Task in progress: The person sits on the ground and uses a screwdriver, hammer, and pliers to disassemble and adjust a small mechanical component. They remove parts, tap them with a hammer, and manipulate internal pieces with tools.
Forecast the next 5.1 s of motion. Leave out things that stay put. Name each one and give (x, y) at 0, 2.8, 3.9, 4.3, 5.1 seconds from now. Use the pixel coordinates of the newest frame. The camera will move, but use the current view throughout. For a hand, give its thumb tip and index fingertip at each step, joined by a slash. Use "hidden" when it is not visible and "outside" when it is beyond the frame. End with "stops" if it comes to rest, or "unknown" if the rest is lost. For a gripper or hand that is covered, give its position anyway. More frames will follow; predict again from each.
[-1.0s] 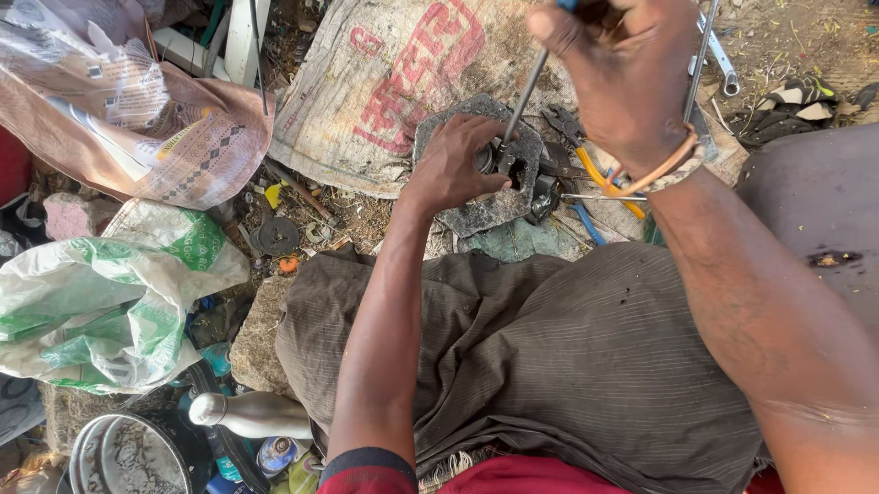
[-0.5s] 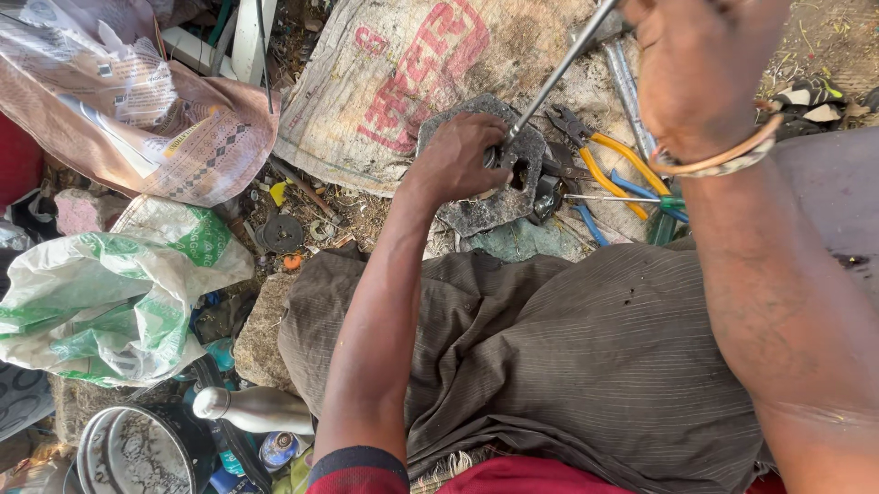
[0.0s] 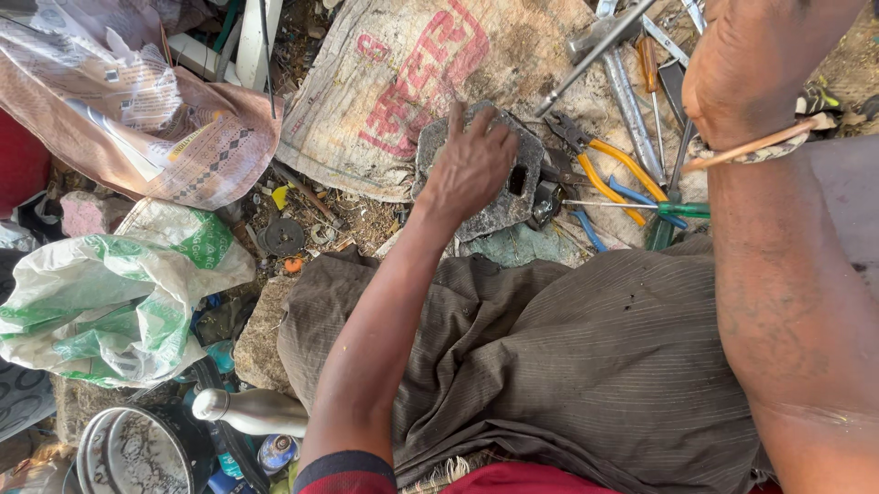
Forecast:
blue T-handle socket wrench: hidden (384, 75) (327, 50) (306, 42) (289, 56)
small electric motor body: hidden (329, 136) (264, 114) (266, 106) (262, 125)
round metal motor end bracket: hidden (335, 130) (273, 110) (275, 101) (270, 121)
left hand: (514, 138)/(506, 136) (347, 156)/(303, 95) (279, 138)/(260, 94) (279, 129)/(264, 88) (278, 147)/(248, 92)

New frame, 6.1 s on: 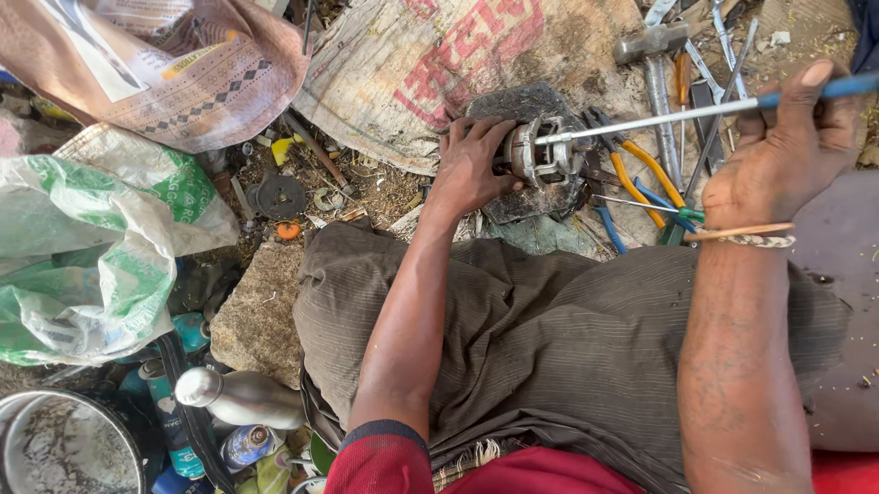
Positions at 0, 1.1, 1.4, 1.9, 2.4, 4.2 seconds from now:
blue T-handle socket wrench: (721, 108) (715, 117) (738, 125) (750, 137) (754, 81) (768, 79)
small electric motor body: (525, 154) (519, 166) (532, 175) (552, 177) (555, 143) (545, 100)
round metal motor end bracket: (551, 151) (551, 165) (564, 174) (585, 176) (587, 140) (574, 93)
left hand: (518, 195)/(510, 121) (505, 203)/(495, 160) (514, 205)/(502, 170) (534, 199)/(522, 171) (537, 160)/(528, 132) (90, 184)/(28, 169)
right hand: (815, 75)/(809, 80) (795, 99)/(819, 79) (824, 107)/(842, 94) (845, 107)/(867, 90) (855, 59)/outside (838, 6)/(824, 2)

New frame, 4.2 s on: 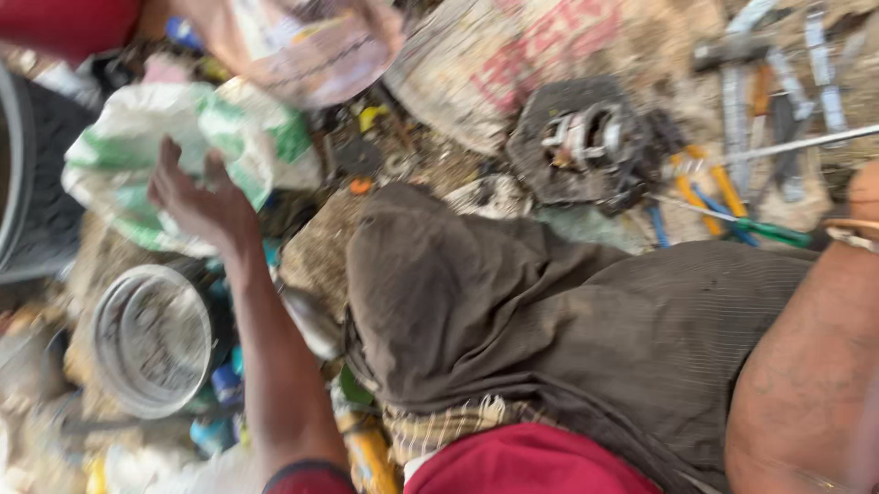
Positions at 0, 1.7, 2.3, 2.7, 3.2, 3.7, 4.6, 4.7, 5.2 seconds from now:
blue T-handle socket wrench: (797, 144) outside stops
small electric motor body: (580, 137) (592, 125) outside stops
round metal motor end bracket: (606, 134) (495, 114) (528, 77) (584, 110) (601, 86) (606, 89) (478, 119) stops
steel-handled hammer: (733, 93) (733, 93) (733, 93) (733, 93) (798, 12) (648, 88) stops
left hand: (230, 152)/(199, 136) (466, 82)/(474, 92) (556, 71)/(508, 60) (590, 155)/(586, 74) (599, 125)/(599, 55) (599, 120)/(593, 72) (653, 364)/(648, 364) (655, 332)/(648, 328) (604, 219)/(600, 199)
right hand: (853, 85)/(844, 81) (581, 157)/(599, 87) unknown

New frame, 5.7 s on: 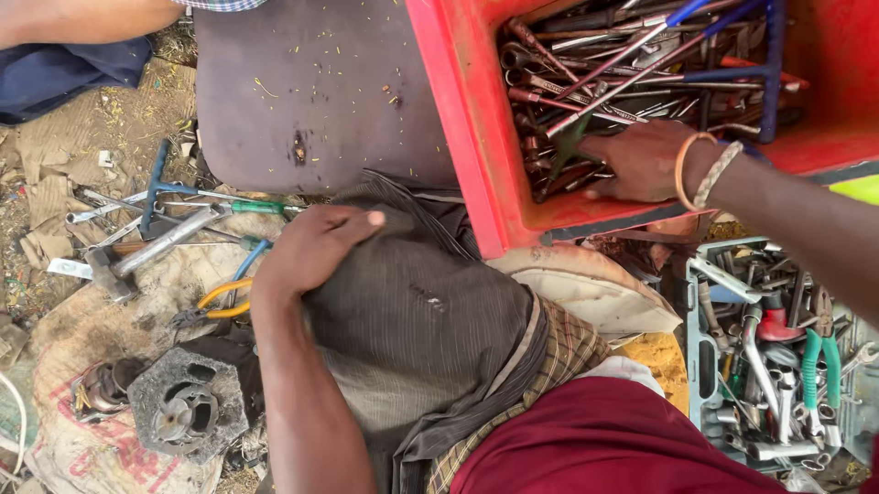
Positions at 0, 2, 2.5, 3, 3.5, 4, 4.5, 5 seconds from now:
round metal motor end bracket: (183, 413) (183, 413) (183, 413) (183, 413) (183, 413) (183, 413) (151, 347) (187, 295)
steel-handled hammer: (148, 252) (148, 252) (148, 252) (148, 252) (148, 252) (148, 252) (148, 252) (117, 168)
thick steel punch: hidden hidden hidden hidden (283, 356) (160, 415) (99, 409) (122, 327)
right hand: (584, 194)/(583, 154) (726, 419)/(753, 389) (747, 407)/(724, 380) (778, 332)/(773, 306) (309, 372)/(280, 342) (176, 334)/(127, 325) (207, 337)/(150, 315) (155, 173)/(135, 140)

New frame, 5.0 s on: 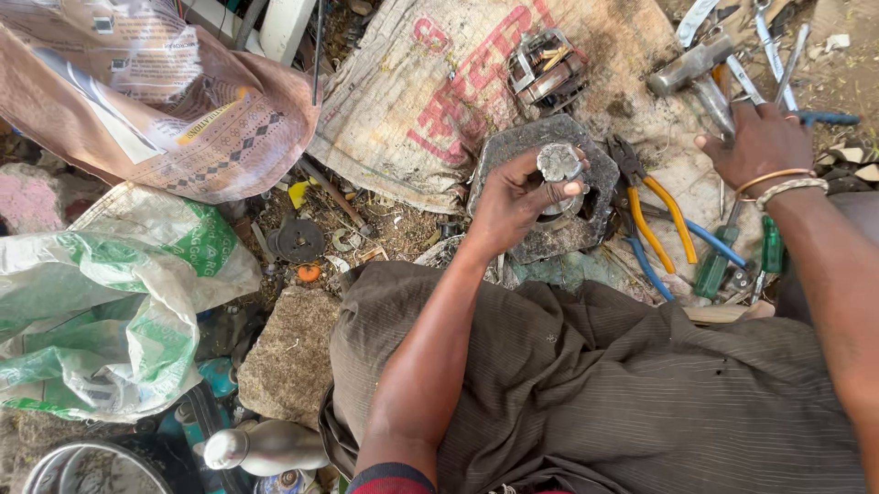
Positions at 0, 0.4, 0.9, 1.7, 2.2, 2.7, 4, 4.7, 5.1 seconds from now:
round metal motor end bracket: (560, 200) (560, 200) (560, 200) (560, 200) (560, 200) (560, 200) (560, 200) (590, 303) outside
steel-handled hammer: (707, 91) (714, 120) (713, 208) (816, 232) outside hidden (706, 207) (712, 187) (714, 177)
thick steel punch: (558, 167) (586, 175) (605, 173) (576, 166) (595, 173) (610, 194) (493, 150) (490, 169) (490, 169)
left hand: (577, 188)/(581, 156) (594, 199)/(584, 154) (603, 203)/(595, 163) (594, 197)/(595, 161) (606, 201)/(603, 158) (603, 213)/(610, 174) (519, 172)/(475, 144) (615, 326)/(582, 259) outside
right hand: (699, 135)/(742, 111) (700, 137)/(703, 144) (727, 270)/(731, 270) (746, 295)/(745, 295) (814, 350)/(798, 352) outside/(850, 353) (689, 216)/(699, 195) (691, 245)/(688, 200) (686, 239)/(679, 203)

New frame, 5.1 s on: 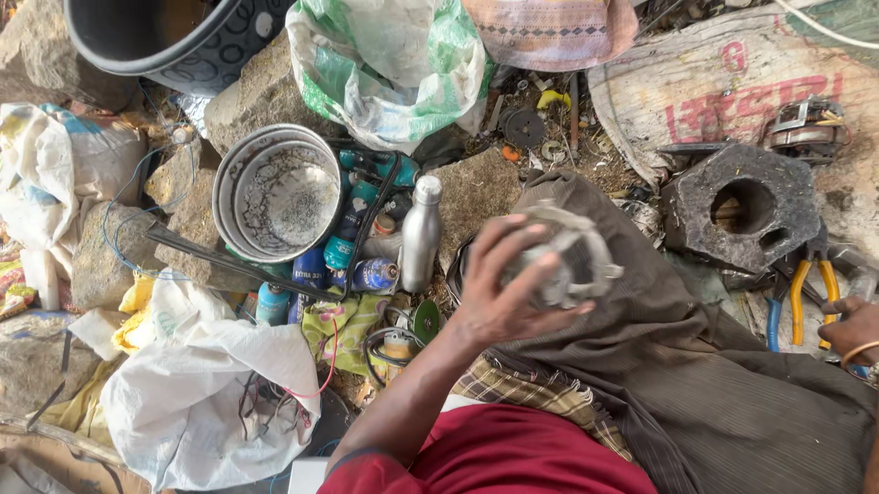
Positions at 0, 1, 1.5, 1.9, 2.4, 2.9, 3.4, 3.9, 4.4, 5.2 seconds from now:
steel-handled hammer: (858, 285) (851, 311) (851, 302) (853, 302) (844, 303) (841, 304) (834, 303) (830, 304) stops
left hand: (591, 302)/(551, 250) (654, 141)/(630, 105) (712, 148)/(718, 141) (740, 226)/(743, 227) (714, 238)/(703, 234) (719, 235)/(705, 230) (710, 236)/(697, 231) (718, 229)/(703, 227) (719, 230)/(703, 229) (718, 237)/(707, 233)
right hand: (796, 322)/(807, 294) (798, 339)/(811, 316) (799, 347)/(810, 318) (796, 349)/(802, 335) (782, 349)/(788, 334) (777, 350)/(788, 339) (768, 350)/(785, 337) (767, 351)/(782, 339) stops

